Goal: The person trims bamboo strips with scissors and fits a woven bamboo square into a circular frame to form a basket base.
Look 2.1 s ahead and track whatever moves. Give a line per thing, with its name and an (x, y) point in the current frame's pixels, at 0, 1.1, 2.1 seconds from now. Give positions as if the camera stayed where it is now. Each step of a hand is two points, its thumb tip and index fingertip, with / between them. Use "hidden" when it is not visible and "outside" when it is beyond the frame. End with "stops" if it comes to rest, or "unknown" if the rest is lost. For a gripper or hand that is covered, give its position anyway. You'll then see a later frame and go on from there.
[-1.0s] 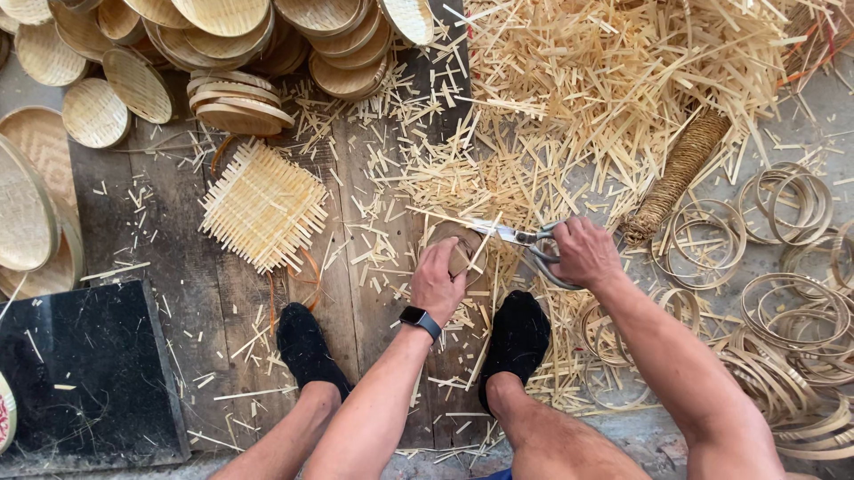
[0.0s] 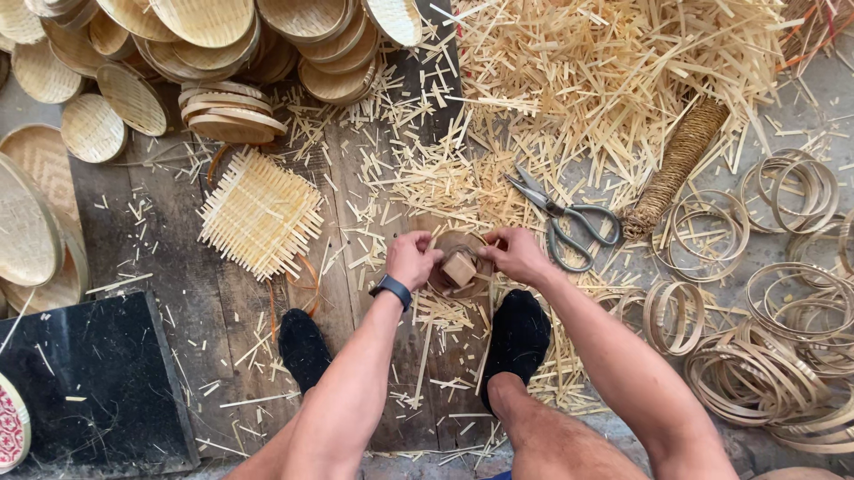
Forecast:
left hand: (441, 253)/(430, 237) (426, 273)/(405, 253) (429, 271)/(423, 267)
right hand: (479, 252)/(485, 242) (480, 270)/(486, 261) (486, 272)/(485, 268)

